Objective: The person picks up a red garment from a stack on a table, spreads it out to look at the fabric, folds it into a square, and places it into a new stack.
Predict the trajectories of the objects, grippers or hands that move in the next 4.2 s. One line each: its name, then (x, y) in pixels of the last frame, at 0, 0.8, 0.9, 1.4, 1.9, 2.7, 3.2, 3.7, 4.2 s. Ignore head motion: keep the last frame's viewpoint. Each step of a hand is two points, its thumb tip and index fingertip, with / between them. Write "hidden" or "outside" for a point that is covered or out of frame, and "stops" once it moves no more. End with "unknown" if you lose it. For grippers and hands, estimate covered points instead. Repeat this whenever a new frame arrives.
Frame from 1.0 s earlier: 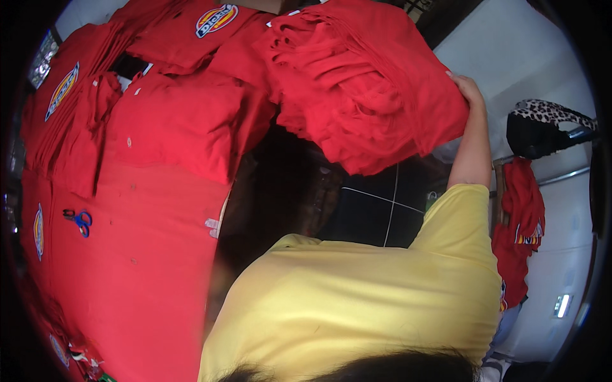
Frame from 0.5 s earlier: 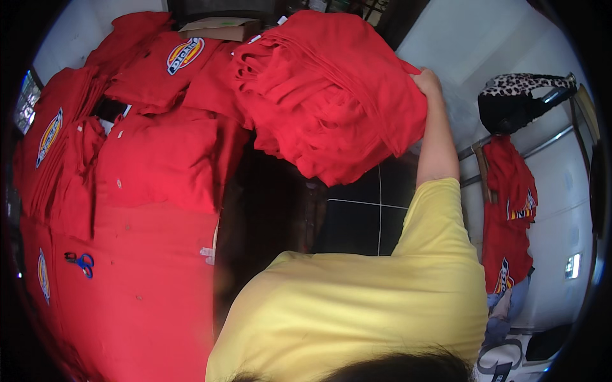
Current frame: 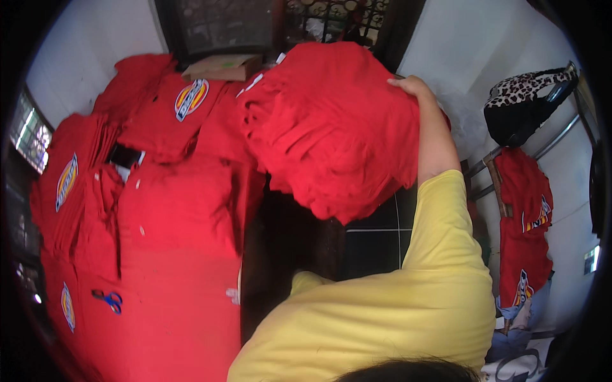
bundle of red shirts: (335, 110) (367, 106) (364, 108) (362, 104) (330, 120) (388, 87) (440, 72) (435, 74) (435, 74)
right hand: (388, 82)/(403, 86) (403, 67)/(393, 70) (404, 82)/(398, 78) (394, 90)/(390, 98) (355, 121)/(358, 95) (409, 42)/(408, 33) (463, 85)/(462, 84) (441, 116)/(451, 108) (392, 61)/(391, 53)

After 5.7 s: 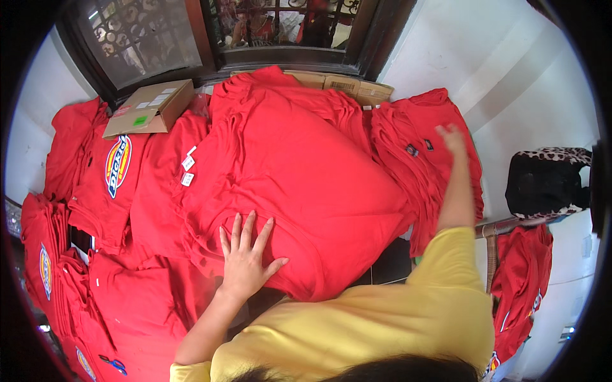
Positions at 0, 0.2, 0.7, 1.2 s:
bundle of red shirts: (301, 191) (301, 191) (287, 191) (403, 155)
left hand: (285, 261)/(270, 220) (284, 263)/(283, 223) (278, 270)/(271, 243) (234, 272)/(223, 249)
right hand: (440, 132)/(452, 128) (408, 148)/(424, 139) (324, 161)/(341, 141) (483, 98)/(497, 80)

